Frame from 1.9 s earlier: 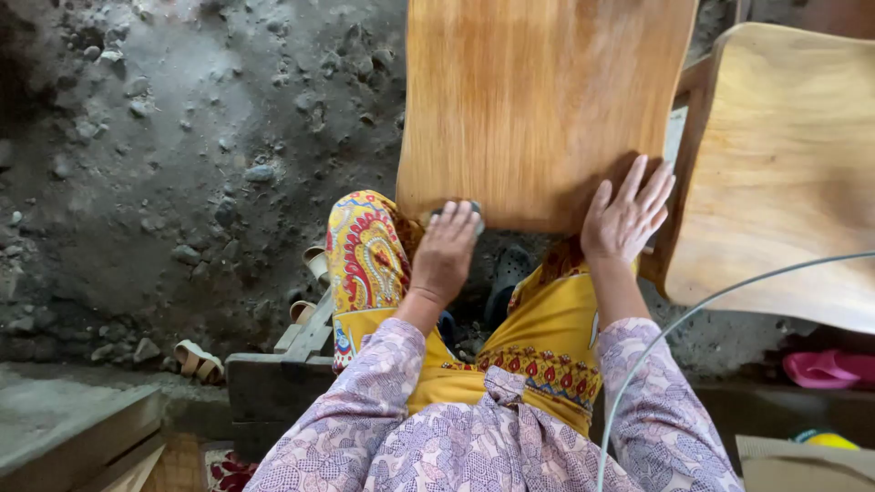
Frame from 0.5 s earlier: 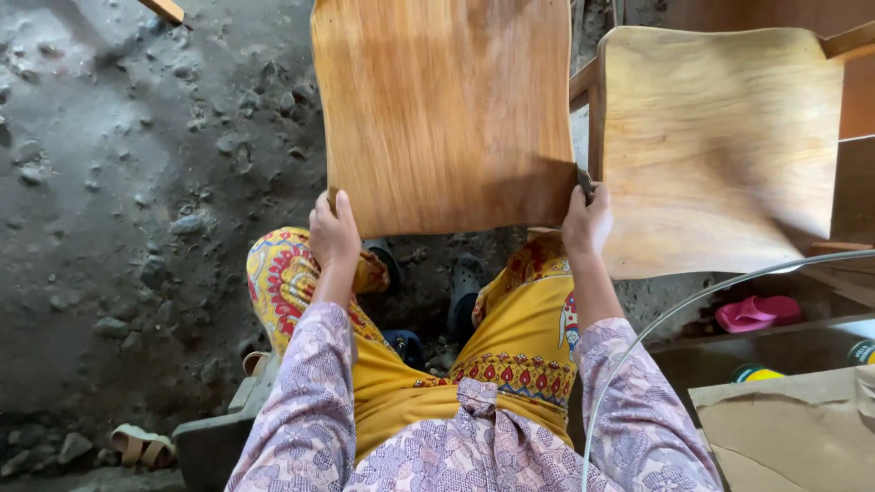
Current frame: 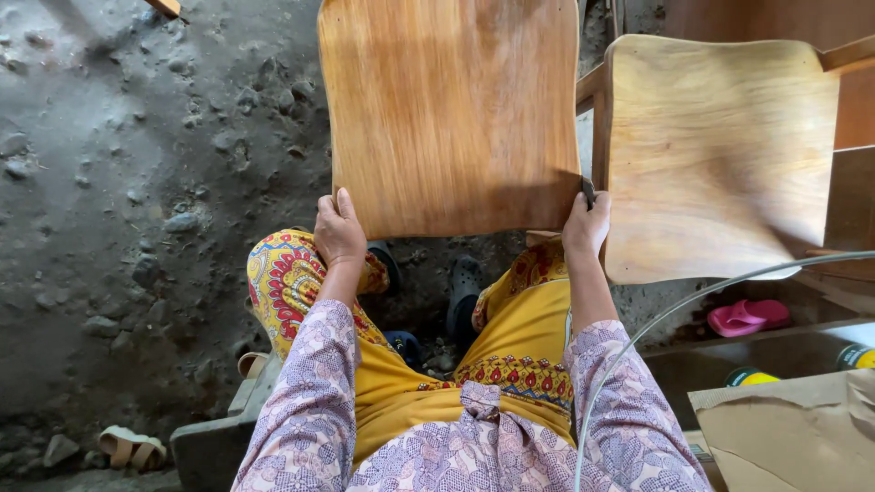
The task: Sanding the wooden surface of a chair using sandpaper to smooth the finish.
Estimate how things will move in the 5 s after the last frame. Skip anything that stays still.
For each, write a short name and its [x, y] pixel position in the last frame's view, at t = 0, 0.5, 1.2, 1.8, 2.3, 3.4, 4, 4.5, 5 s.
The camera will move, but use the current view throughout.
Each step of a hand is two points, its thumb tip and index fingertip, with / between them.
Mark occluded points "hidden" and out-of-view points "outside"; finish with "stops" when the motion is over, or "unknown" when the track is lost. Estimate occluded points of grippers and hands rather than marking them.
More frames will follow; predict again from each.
folded gray sandpaper: [588, 190] [578, 209] [569, 183] [572, 121] [575, 64] [567, 132] [565, 129] [574, 2] [569, 188]
left hand: [341, 190]/[339, 204] [327, 187]/[329, 205] [366, 127]/[332, 104] [369, 125]/[335, 102] [368, 123]/[332, 98] [365, 126]/[328, 103] [365, 126]/[329, 102] [367, 125]/[331, 103] [368, 136]/[329, 112]
right hand: [585, 193]/[588, 200] [572, 211]/[576, 218] [571, 204]/[574, 183] [567, 126]/[565, 126] [572, 68]/[578, 55] [563, 138]/[566, 126] [564, 140]/[570, 121] [576, 19]/outside [565, 204]/[571, 186]

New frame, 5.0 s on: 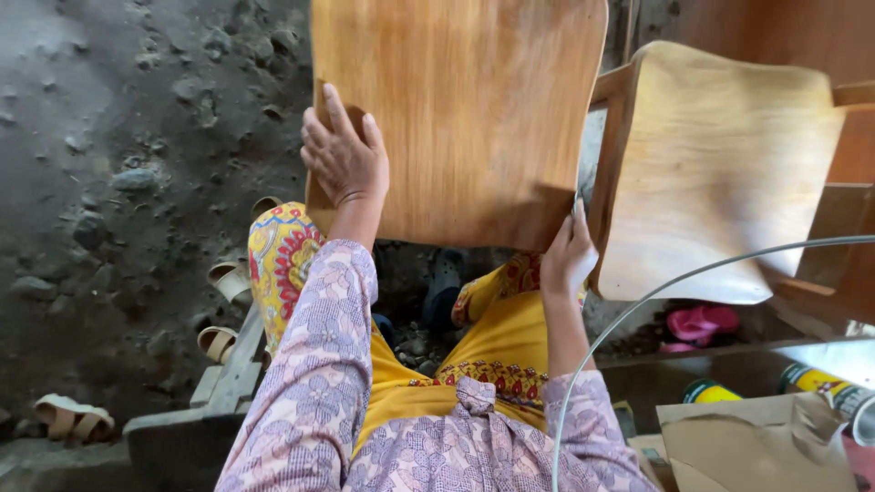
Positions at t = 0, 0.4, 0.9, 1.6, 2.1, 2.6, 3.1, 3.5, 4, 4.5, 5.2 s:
folded gray sandpaper: [577, 202] [560, 245] [469, 269] [310, 210] [325, 79] [312, 130] outside [308, 156] [316, 107] [343, 185] [353, 207]
left hand: [368, 121]/[326, 89] [438, 251]/[424, 219] [457, 259]/[459, 247] [308, 227]/[300, 203] [333, 90]/[318, 70] [319, 145]/[310, 122] outside [314, 175]/[302, 150] [326, 118]/[308, 98] [373, 203]/[365, 177] [394, 237]/[375, 199]
right hand: [572, 219]/[580, 200] [558, 257]/[565, 240] [482, 269]/[476, 255] [493, 139]/[523, 111] [481, 138]/[509, 107] [485, 136]/[513, 102] [480, 135]/[506, 101] [484, 135]/[510, 102] stops

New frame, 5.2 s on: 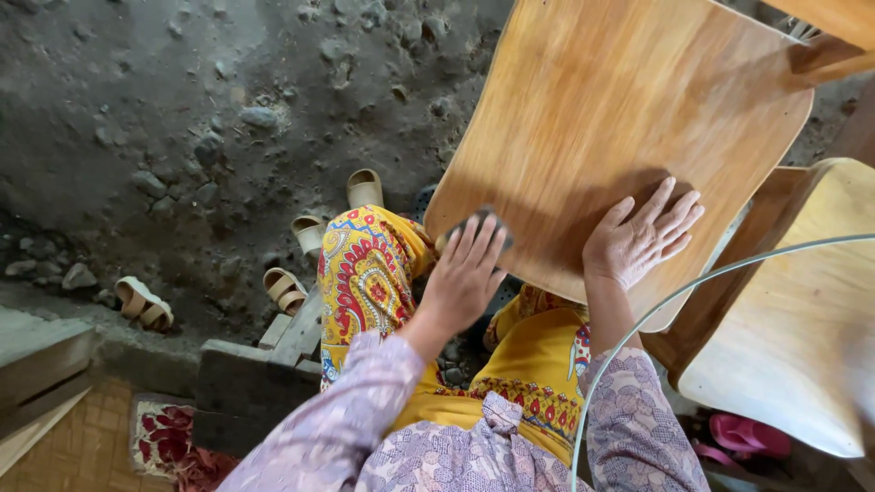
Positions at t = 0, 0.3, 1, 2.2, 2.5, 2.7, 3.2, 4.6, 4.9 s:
folded gray sandpaper: [479, 230] [522, 107] [507, 99] [525, 205] [509, 241] [504, 257] [529, 279] [583, 201] [566, 252]
left hand: [507, 270]/[504, 230] [562, 156]/[546, 100] [543, 153]/[525, 97] [552, 265]/[548, 210] [523, 305]/[535, 252] [514, 285]/[528, 265] [512, 265]/[516, 256] [473, 168]/[455, 176] [470, 169]/[452, 178]
right hand: [626, 203]/[672, 181] [628, 205]/[672, 181] [626, 205]/[672, 183] [628, 206]/[671, 184] [588, 240]/[626, 211] [541, 282]/[568, 250] [533, 308]/[545, 283] [583, 208]/[581, 195] [565, 274]/[563, 258]

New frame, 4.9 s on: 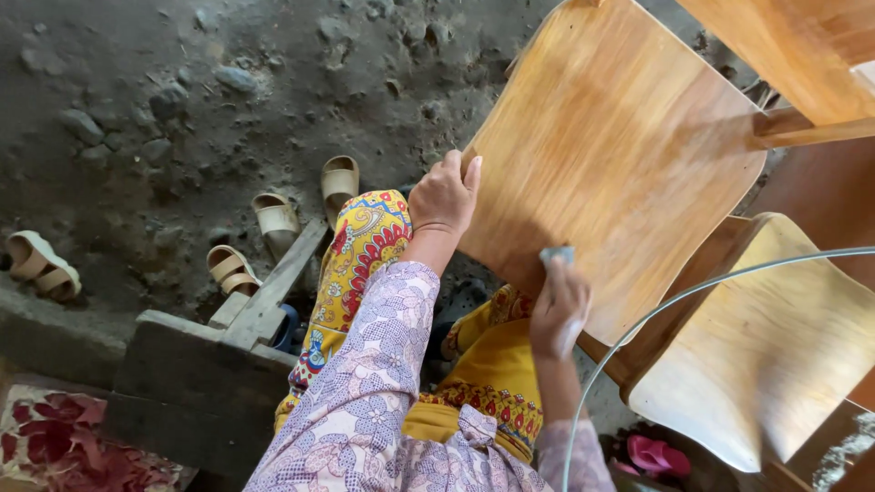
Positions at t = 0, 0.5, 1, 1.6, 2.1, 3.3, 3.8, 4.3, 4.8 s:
folded gray sandpaper: [556, 257] [543, 221] [538, 260] [594, 177] [603, 165] [587, 200] [608, 177] [563, 263] [652, 132]
right hand: [553, 278]/[553, 262] [544, 231]/[539, 219] [521, 280]/[527, 254] [578, 195]/[586, 170] [597, 185]/[597, 162] [581, 220]/[579, 200] [603, 196]/[599, 179] [550, 281]/[551, 260] [655, 148]/[635, 155]

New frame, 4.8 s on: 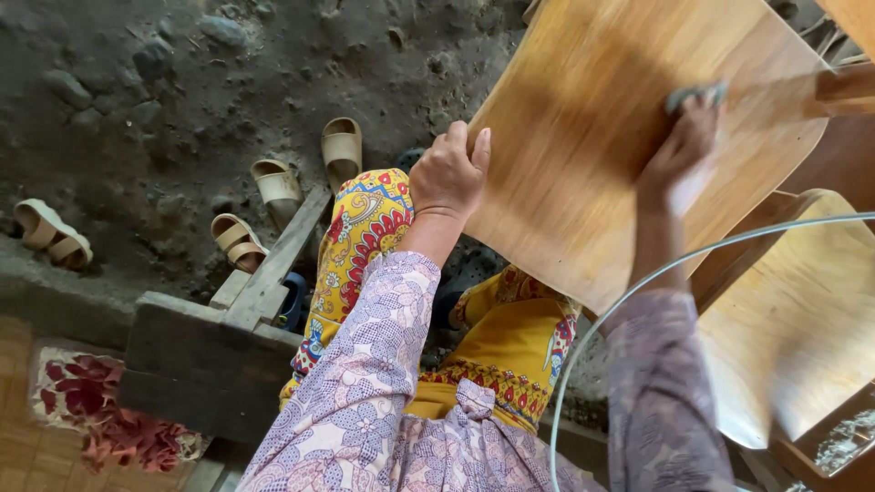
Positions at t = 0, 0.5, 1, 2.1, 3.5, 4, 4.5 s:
folded gray sandpaper: [694, 98] [586, 229] [719, 32] [659, 97] [541, 250] [536, 295] [516, 286]
left hand: [486, 134]/[464, 140] [485, 134]/[462, 139] [489, 136]/[466, 143] [487, 135]/[463, 143] [487, 141]/[469, 118] [530, 322]/[526, 300] [511, 296]/[524, 277]
right hand: [697, 119]/[671, 125] [571, 251]/[574, 226] [709, 46]/[710, 24] [644, 113]/[648, 85] [523, 275]/[523, 252] [533, 328]/[563, 289] [569, 330]/[562, 314]

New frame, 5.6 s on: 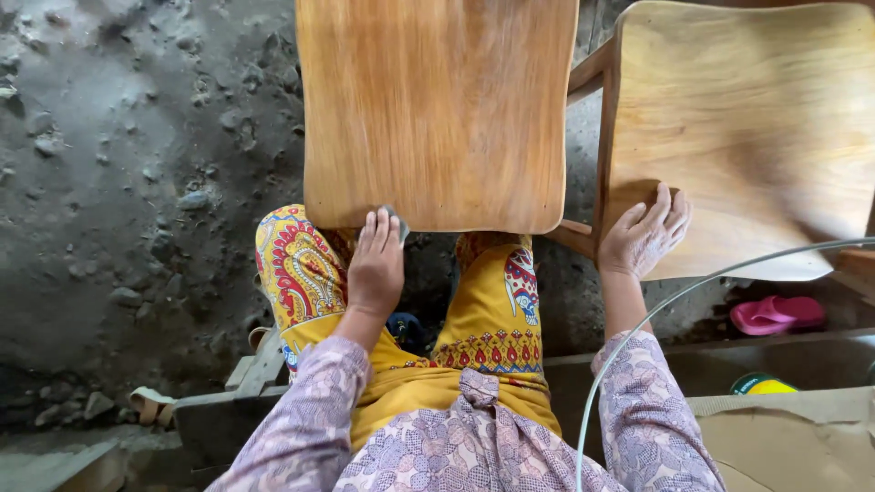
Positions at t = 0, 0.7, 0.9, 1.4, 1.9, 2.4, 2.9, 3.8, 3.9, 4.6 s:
folded gray sandpaper: [391, 224] [391, 209] [396, 142] [397, 215] [410, 101] [427, 154] [423, 164] [412, 130] [405, 190] [408, 91]
left hand: [398, 242]/[394, 216] [408, 228]/[402, 203] [417, 155]/[411, 127] [413, 234]/[412, 208] [428, 117]/[427, 92] [440, 169]/[446, 141] [440, 178]/[442, 148] [430, 154]/[430, 123] [428, 208]/[426, 184] [429, 109]/[426, 86]

